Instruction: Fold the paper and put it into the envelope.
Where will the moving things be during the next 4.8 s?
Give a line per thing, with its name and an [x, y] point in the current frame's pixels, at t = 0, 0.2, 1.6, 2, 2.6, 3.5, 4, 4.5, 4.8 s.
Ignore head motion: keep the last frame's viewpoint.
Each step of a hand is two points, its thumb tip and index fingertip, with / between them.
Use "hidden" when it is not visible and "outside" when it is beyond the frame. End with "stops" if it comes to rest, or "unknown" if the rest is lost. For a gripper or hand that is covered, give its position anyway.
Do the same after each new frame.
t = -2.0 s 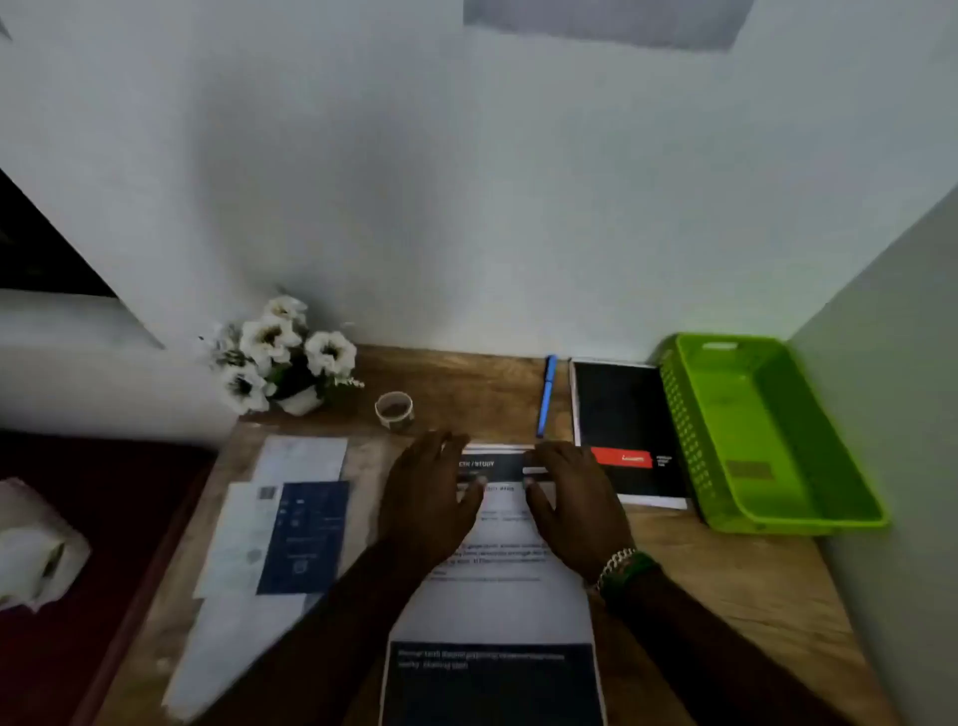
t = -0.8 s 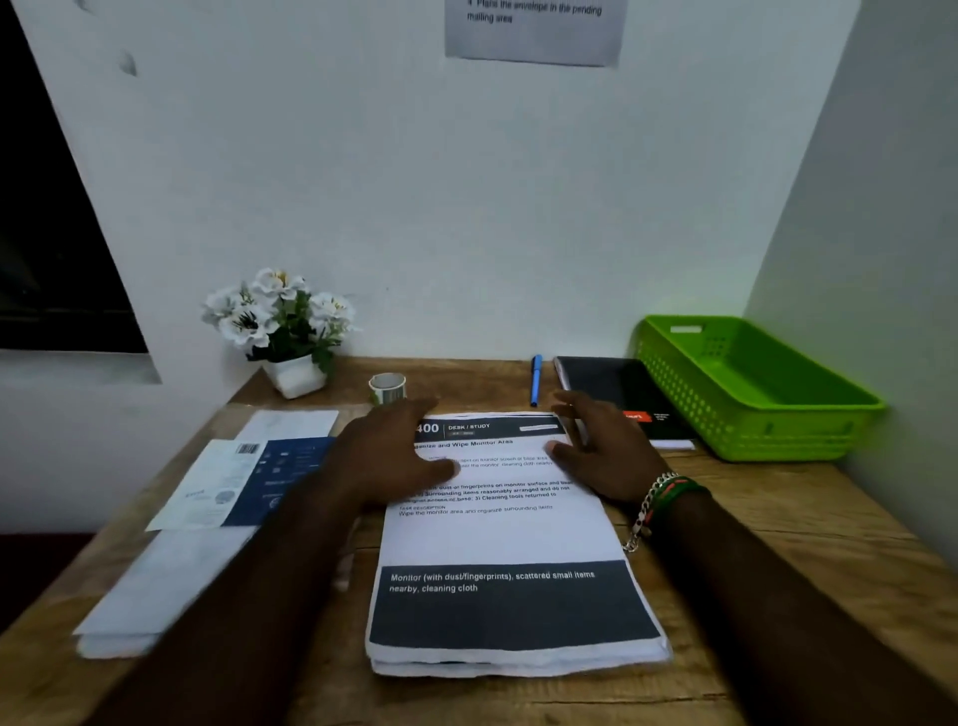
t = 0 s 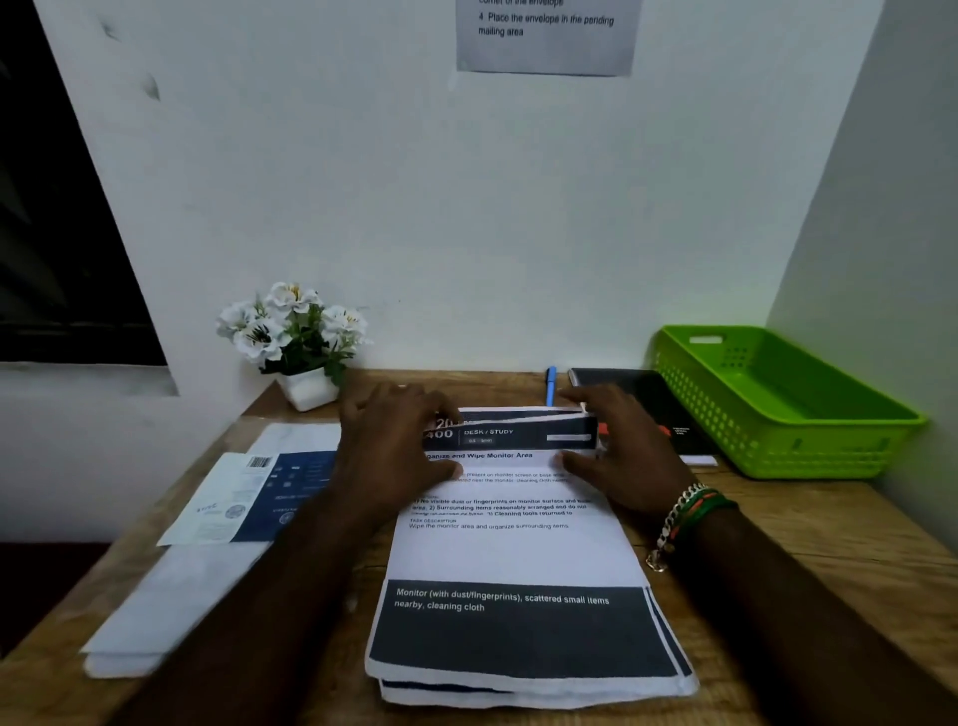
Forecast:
printed paper sheet: [512, 542] [512, 545] [510, 554] [508, 551] [523, 549] [501, 528] [503, 485] [516, 510] [517, 510]
left hand: [469, 465]/[458, 415] [494, 469]/[446, 449] [509, 483]/[509, 465] [511, 469]/[489, 445] [514, 436]/[503, 438] [439, 430]/[438, 438] [458, 401]/[454, 405] [472, 476]/[465, 467] [490, 481]/[479, 455]
right hand: [558, 460]/[560, 399] [557, 437]/[565, 415] [523, 482]/[515, 471] [524, 483]/[515, 471] [526, 442]/[532, 451] [600, 439]/[598, 444] [581, 433]/[578, 427] [588, 500]/[570, 481] [543, 486]/[530, 461]

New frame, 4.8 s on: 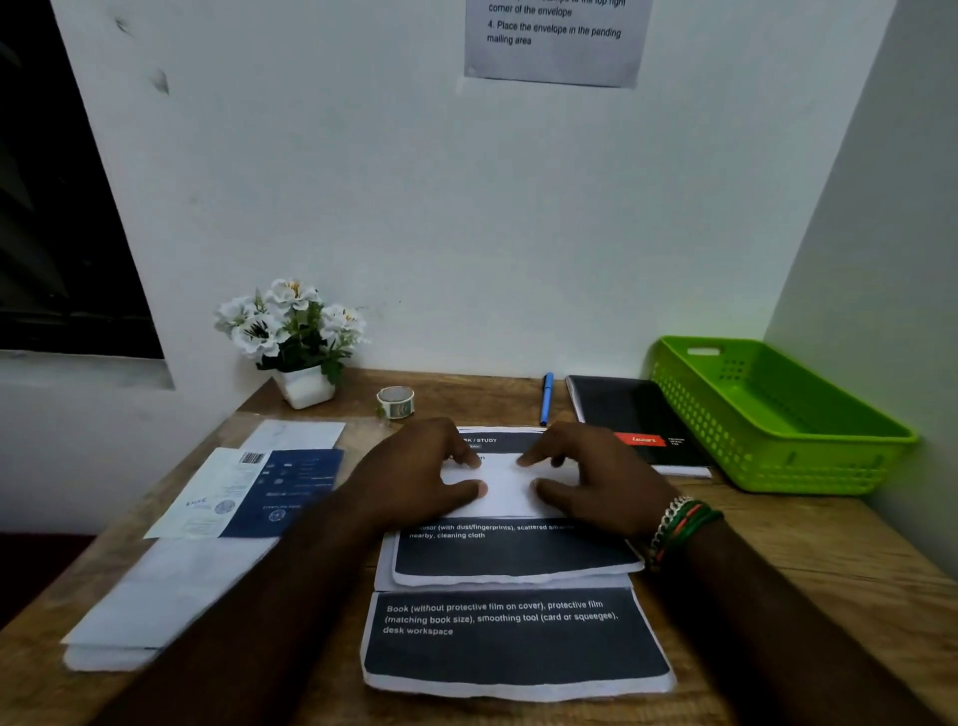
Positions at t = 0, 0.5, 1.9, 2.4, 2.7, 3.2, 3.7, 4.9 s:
printed paper sheet: [509, 513] [513, 513] [511, 509] [514, 507] [514, 498] [506, 486] [505, 472] [511, 478]
left hand: [483, 484]/[473, 458] [484, 490]/[476, 467] [501, 456]/[484, 440] [467, 425]/[459, 438] [437, 404]/[425, 423] [443, 412]/[434, 424] [460, 412]/[436, 439] [486, 460]/[464, 444]
right hand: [535, 490]/[524, 465] [569, 469]/[573, 478] [532, 456]/[536, 452] [538, 452]/[544, 459] [549, 447]/[553, 457] [578, 436]/[583, 446] [602, 453]/[601, 446] [557, 480]/[551, 463]

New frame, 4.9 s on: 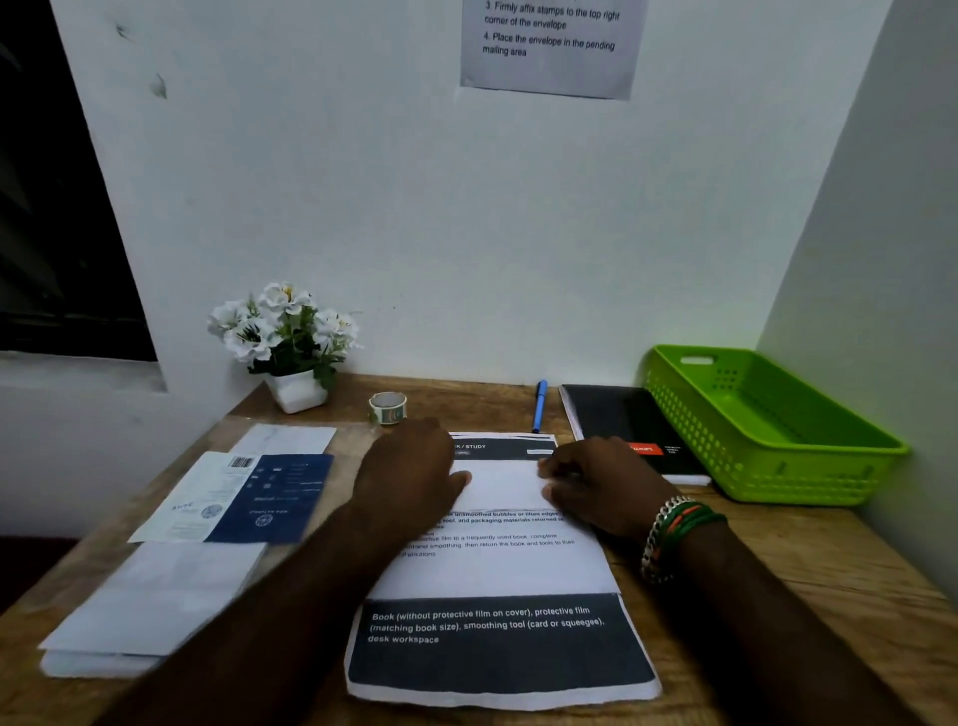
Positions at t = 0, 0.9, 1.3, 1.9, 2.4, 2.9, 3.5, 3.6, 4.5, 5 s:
printed paper sheet: [501, 485] [500, 483] [512, 484] [500, 499] [486, 498] [525, 507] stops
white envelope: [195, 555] [195, 555] [195, 555] [195, 555] [195, 555] [120, 602] [126, 602] [121, 599] [107, 595] outside
left hand: [477, 467]/[455, 451] [477, 476]/[455, 452] [487, 444]/[474, 437] [440, 455]/[437, 464] [298, 476]/[292, 485] [74, 610]/[137, 570] [118, 656]/[148, 569] [113, 645]/[137, 563] outside [111, 720]/[163, 625]
right hand: [548, 487]/[543, 470] [545, 487]/[540, 470] [536, 449]/[530, 449] [546, 471]/[549, 480] [520, 483]/[516, 478] [208, 656]/[156, 640] [182, 611]/[182, 612] [184, 595]/[184, 599] [186, 544]/[181, 545] [98, 584]/[103, 589]

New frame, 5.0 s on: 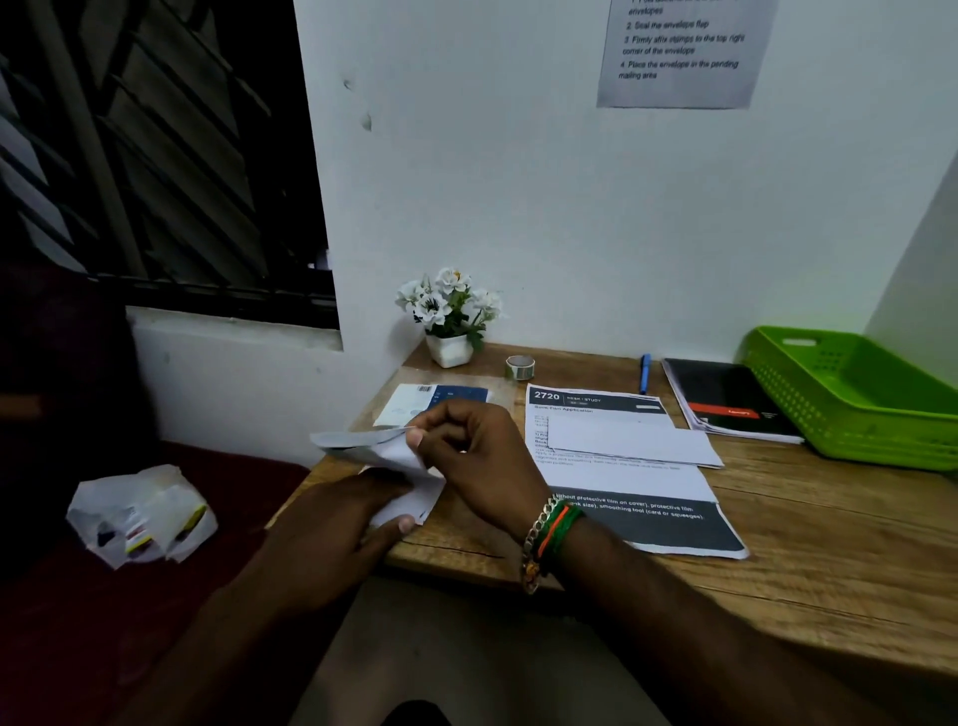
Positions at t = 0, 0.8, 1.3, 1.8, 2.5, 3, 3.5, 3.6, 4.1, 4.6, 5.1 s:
white envelope: [383, 446] [537, 318] [595, 367] [593, 388] [559, 398] [564, 397] [566, 398] [565, 399] [560, 398] stops
left hand: [413, 510]/[420, 474] [423, 382]/[429, 394] [510, 361]/[512, 356] [642, 415]/[604, 337] [647, 441]/[623, 347] [651, 448]/[629, 347] [655, 452]/[632, 348] [654, 452]/[633, 348] [655, 444]/[625, 341] [658, 442]/[632, 339] [644, 439]/[626, 340]
right hand: [415, 432]/[415, 436] [655, 324]/[659, 316] [683, 383]/[692, 367] [658, 397]/[676, 363] [663, 387]/[657, 377] [664, 384]/[666, 376] [663, 389]/[671, 380] [664, 393]/[669, 383] [655, 403]/[657, 395] [649, 425]/[654, 393] [670, 400]/[675, 384]

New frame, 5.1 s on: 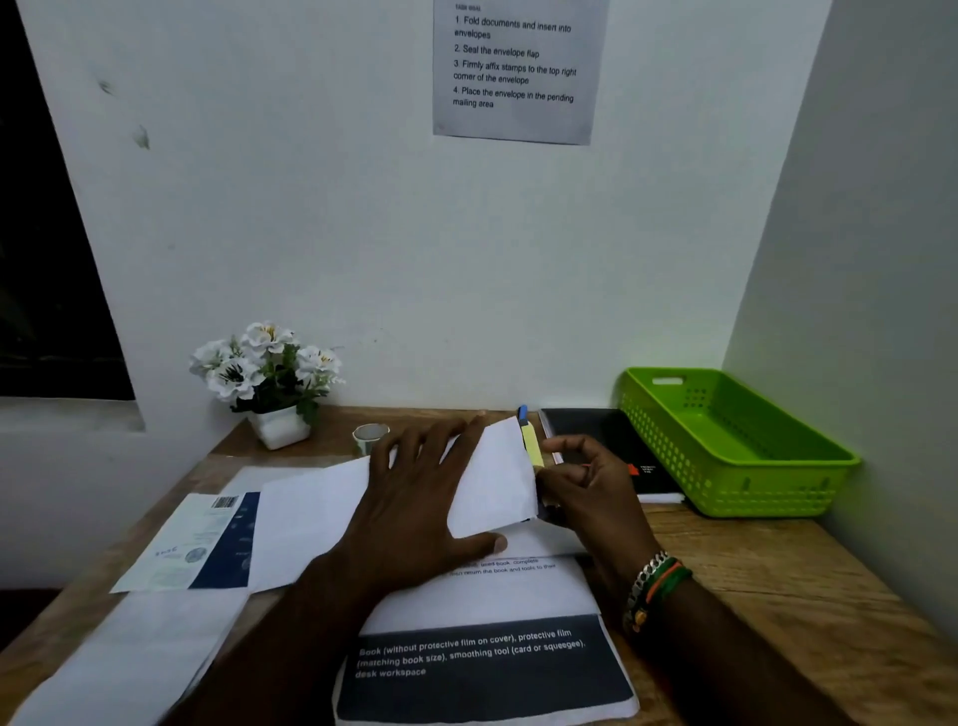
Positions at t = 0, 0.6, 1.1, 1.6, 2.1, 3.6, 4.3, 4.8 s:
printed paper sheet: [531, 539] [512, 533] [566, 488] [585, 429] [590, 436] [533, 475] hidden hidden
white envelope: [392, 506] [366, 500] [362, 499] [349, 495] [351, 495] [374, 498] [389, 503] [398, 501]
left hand: [506, 538]/[477, 408] [478, 552]/[458, 419] [477, 538]/[449, 413] [469, 523]/[433, 398] [468, 522]/[433, 397] [493, 543]/[464, 414] [506, 537]/[485, 415] [515, 525]/[497, 437]
right hand: [536, 478]/[540, 456] [531, 530]/[549, 492] [580, 488]/[595, 484] [632, 429]/[644, 427] [635, 433]/[645, 434] [562, 459]/[569, 454] [521, 475]/[548, 443] [532, 480]/[542, 466]

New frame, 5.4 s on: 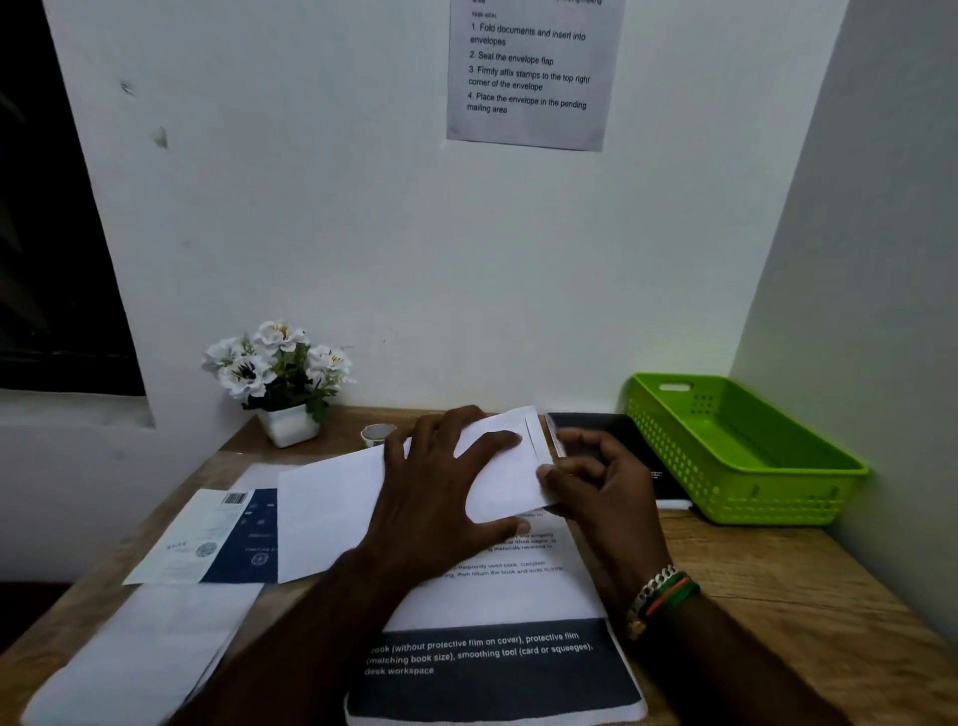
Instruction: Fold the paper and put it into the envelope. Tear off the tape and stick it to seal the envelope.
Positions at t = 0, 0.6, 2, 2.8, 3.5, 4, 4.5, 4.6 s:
white envelope: [415, 495] [534, 419] [415, 530] [421, 526] [450, 526] stops
small tape roll: [379, 434] [379, 434] [379, 434] [379, 434] [454, 428] [501, 463] stops
left hand: [533, 516]/[511, 432] [562, 376]/[539, 383] [317, 498]/[304, 491] [322, 475]/[331, 462] [462, 455]/[460, 389] [509, 489]/[511, 420] [505, 499]/[513, 441] [503, 500]/[512, 436]
right hand: [544, 474]/[554, 443] [558, 424]/[572, 423] [543, 537]/[542, 526] [539, 530]/[546, 532] [541, 469]/[542, 479] [517, 476]/[519, 445] [520, 476]/[526, 463] [521, 475]/[526, 459]

